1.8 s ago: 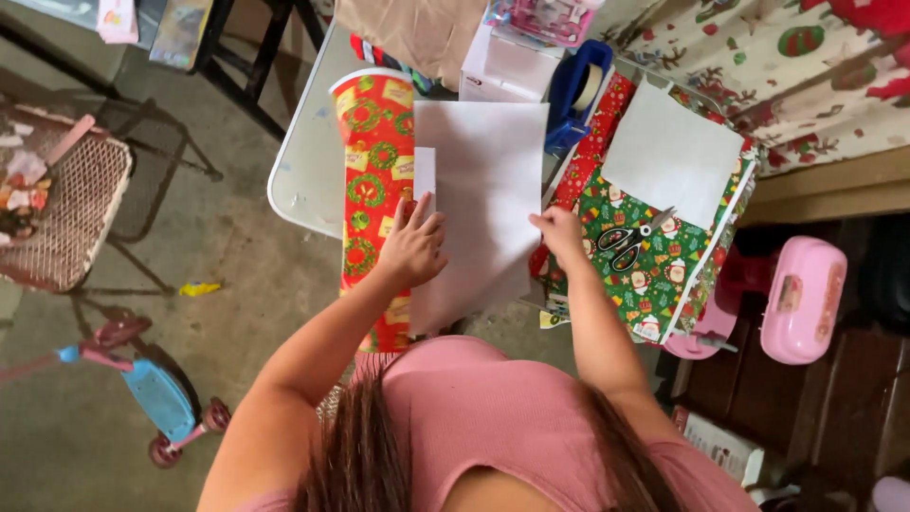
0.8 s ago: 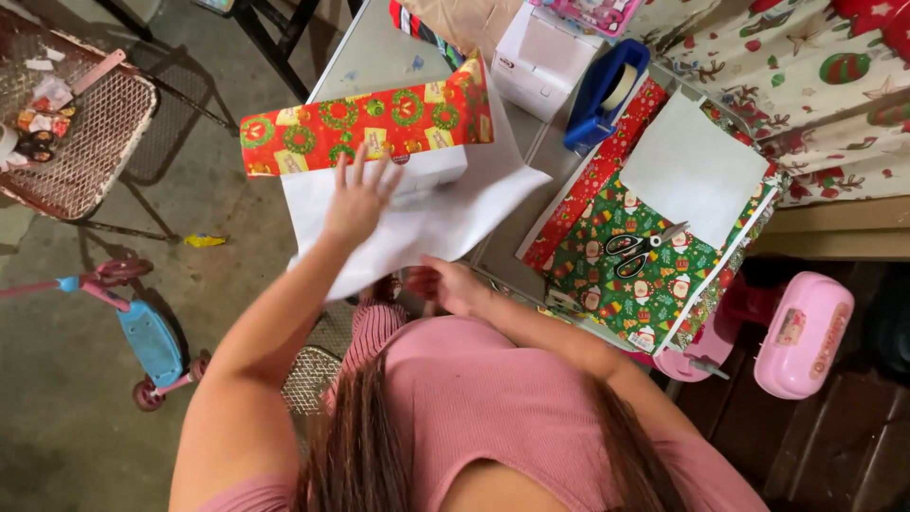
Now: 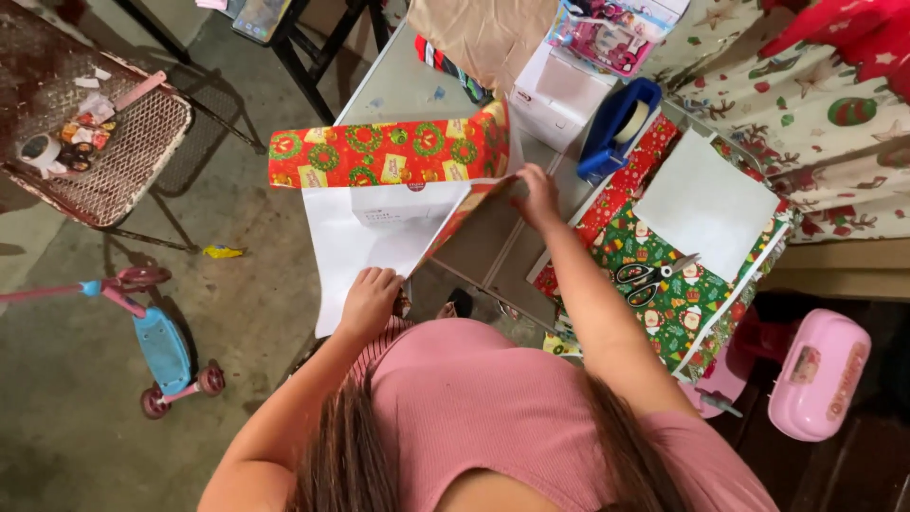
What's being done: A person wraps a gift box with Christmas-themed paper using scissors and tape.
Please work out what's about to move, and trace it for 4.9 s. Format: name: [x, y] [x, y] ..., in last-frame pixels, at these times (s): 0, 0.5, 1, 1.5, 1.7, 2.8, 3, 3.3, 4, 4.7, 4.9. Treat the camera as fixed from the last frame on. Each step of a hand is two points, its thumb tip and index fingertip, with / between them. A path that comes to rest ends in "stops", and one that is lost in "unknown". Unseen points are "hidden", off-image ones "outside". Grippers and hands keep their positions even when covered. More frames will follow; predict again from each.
red wreath-patterned wrapping paper: [391, 185] [397, 194] [405, 169] [412, 178] [413, 157] [431, 159] [432, 159] [431, 162] stops
small white gift box: [408, 203] [408, 203] [408, 203] [382, 188] [390, 166] hidden hidden hidden hidden hidden hidden
left hand: [397, 289]/[401, 282] [379, 291]/[383, 284] [388, 246]/[387, 244] [391, 252]/[384, 248] [387, 258]/[381, 250] [428, 189]/[424, 181] [404, 163]/[396, 160] [407, 161]/[406, 153] stops
right hand: [511, 199]/[515, 172] [517, 230]/[515, 230] [539, 297]/[534, 281] [412, 224]/[397, 171] [413, 211]/[397, 161] [519, 267]/[524, 260] [528, 252]/[533, 253] [536, 237]/[537, 238] [519, 255]/[526, 252] [574, 194]/[568, 216] [558, 186]/[561, 197]

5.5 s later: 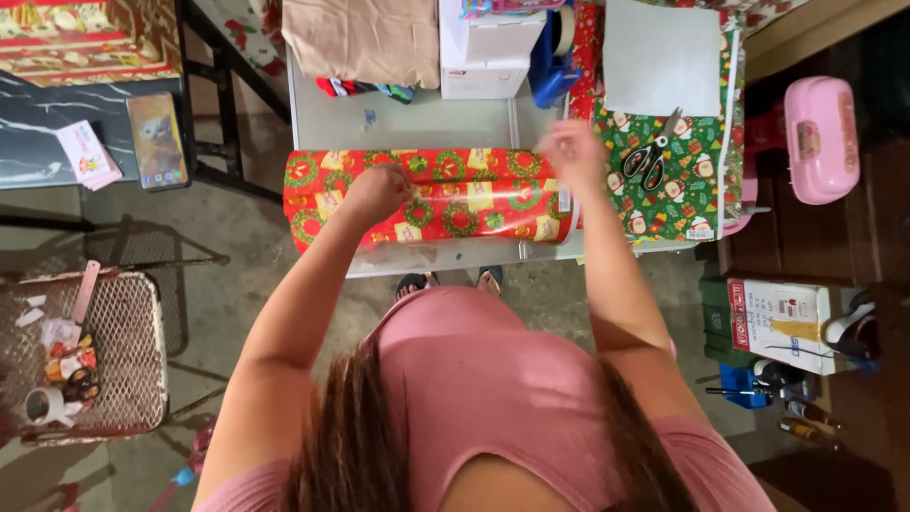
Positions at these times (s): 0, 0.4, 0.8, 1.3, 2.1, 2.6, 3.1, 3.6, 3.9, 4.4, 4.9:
red wreath-patterned wrapping paper: [429, 199] [432, 195] [430, 192] [437, 195] [436, 196] [435, 198] [445, 179] [450, 179] [453, 182] [450, 189] [446, 193]
left hand: [412, 201]/[406, 197] [364, 198]/[352, 184] [308, 204]/[300, 195] [306, 188]/[306, 197] [434, 230]/[440, 209] [469, 220]/[460, 186] [473, 196]/[455, 171] [477, 194]/[455, 171] [476, 196]/[462, 167] [499, 194]/[489, 175] [496, 194]/[480, 190]
right hand: [535, 147]/[546, 140] [440, 197]/[449, 186] [442, 193]/[450, 185] [440, 188]/[451, 184] [443, 180]/[457, 179] [527, 114]/[537, 114] [588, 43]/[590, 55] [603, 42]/[612, 38] [589, 172]/[597, 146] [576, 177]/[594, 163] [578, 181]/[594, 168]

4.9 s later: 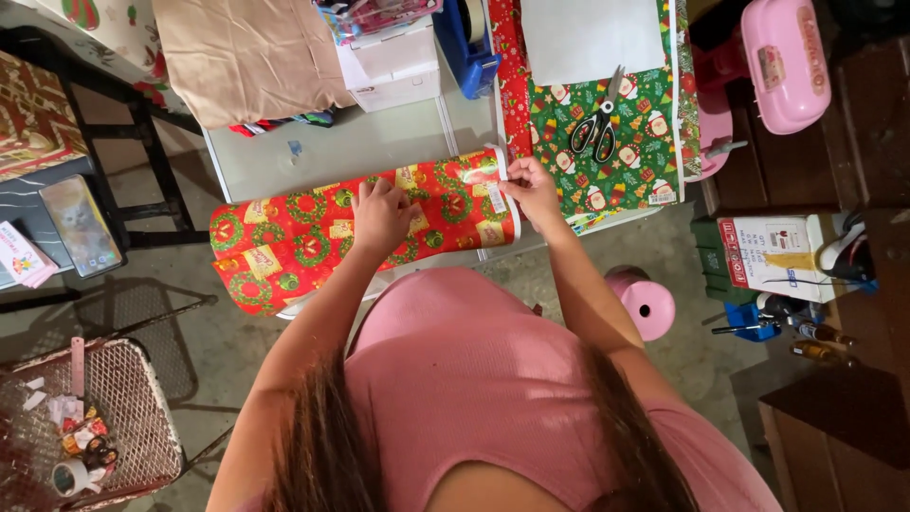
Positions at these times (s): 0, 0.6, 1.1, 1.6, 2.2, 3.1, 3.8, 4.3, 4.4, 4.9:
left hand: [419, 212]/[402, 211] [419, 214]/[402, 213] [418, 215]/[404, 211] [423, 217]/[406, 212] [403, 223]/[385, 215] [381, 233]/[366, 225] [380, 230]/[365, 222] [368, 225]/[344, 219] [349, 231]/[323, 221] [240, 264]/[214, 256]
right hand: [497, 184]/[510, 168] [498, 187]/[510, 173] [459, 215]/[457, 213] [410, 259]/[404, 243] [408, 250]/[396, 231] [487, 198]/[498, 186] [491, 194]/[503, 182] [366, 264]/[354, 250] [358, 265]/[344, 245] [363, 257]/[333, 238]

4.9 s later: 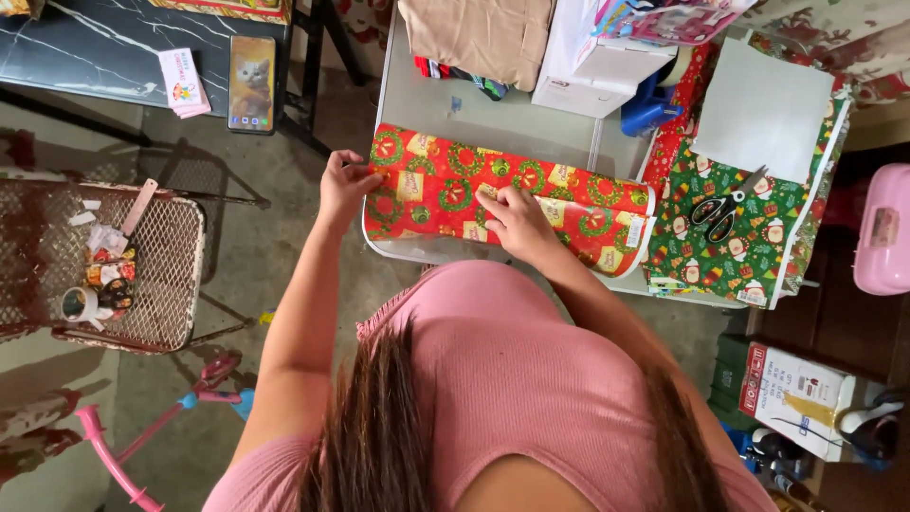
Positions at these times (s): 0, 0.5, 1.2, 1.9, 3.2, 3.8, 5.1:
left hand: [383, 178]/[363, 160] [385, 175]/[380, 177] [379, 175]/[374, 179] [390, 195]/[375, 178] [473, 196]/[468, 186] [513, 209]/[515, 191] [516, 212]/[530, 192]
right hand: [487, 223]/[475, 194] [486, 222]/[474, 194] [488, 224]/[483, 195] [495, 216]/[494, 191] [504, 207]/[513, 184] [681, 102]/[686, 107] [633, 146]/[621, 152]

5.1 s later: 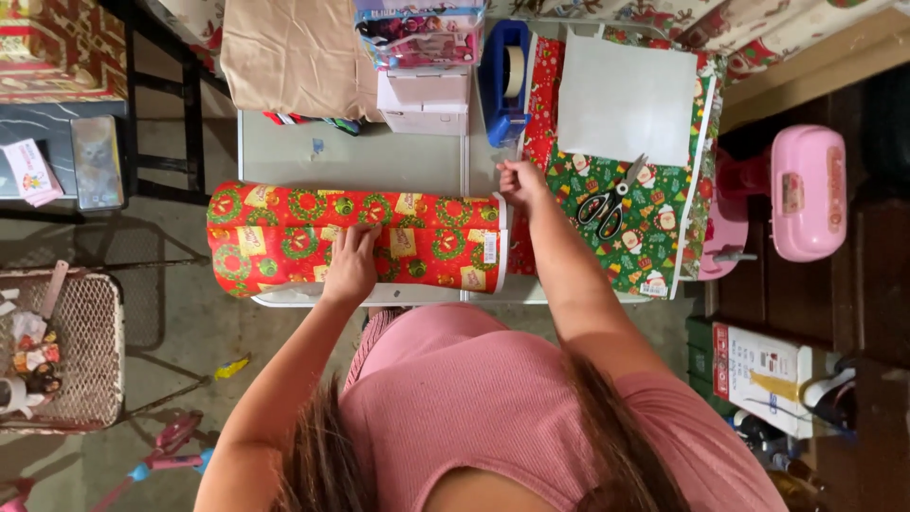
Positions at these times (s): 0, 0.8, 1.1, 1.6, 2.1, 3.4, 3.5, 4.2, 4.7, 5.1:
red wreath-patterned wrapping paper: [355, 239] [354, 235] [333, 240] [339, 239] [339, 242] [345, 238] [343, 237] [341, 238] [352, 237] [352, 239]
strip of clear tape: [513, 151] [403, 231] [374, 237] [373, 231] [374, 228] [341, 221] [341, 221] [339, 220] [360, 228] [363, 223]
left hand: [369, 250]/[379, 228] [373, 229]/[387, 225] [354, 217]/[392, 231] [362, 230]/[371, 235] [340, 221]/[347, 230] [324, 206]/[331, 214] [322, 206]/[328, 213] [312, 204]/[323, 213] [340, 227]/[337, 229] [357, 226]/[338, 229]
right hand: [504, 160]/[495, 167] [418, 233]/[410, 234] [396, 241]/[391, 251] [393, 236]/[389, 240] [411, 237]/[401, 232] [359, 229]/[352, 219] [359, 229]/[353, 220] [354, 227]/[353, 228] [382, 228]/[385, 236] [375, 226]/[384, 232]

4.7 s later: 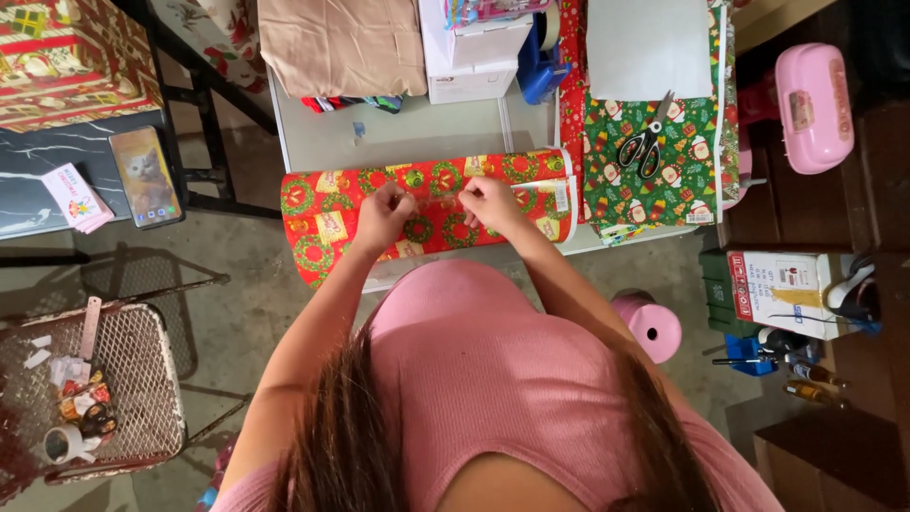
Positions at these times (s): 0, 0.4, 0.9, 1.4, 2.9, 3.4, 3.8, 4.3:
left hand: [416, 202]/[411, 205] [425, 201]/[405, 207] [430, 208]/[400, 212] [420, 213]/[404, 197] [465, 231]/[452, 189] [480, 242]/[455, 206] [411, 221]/[370, 198] [472, 232]/[469, 190]
right hand: [459, 195]/[463, 203] [454, 193]/[462, 199] [452, 198]/[465, 203] [454, 217]/[440, 204] [548, 193]/[556, 195] [573, 159]/[582, 138] [487, 228]/[477, 199] [470, 220]/[482, 182]

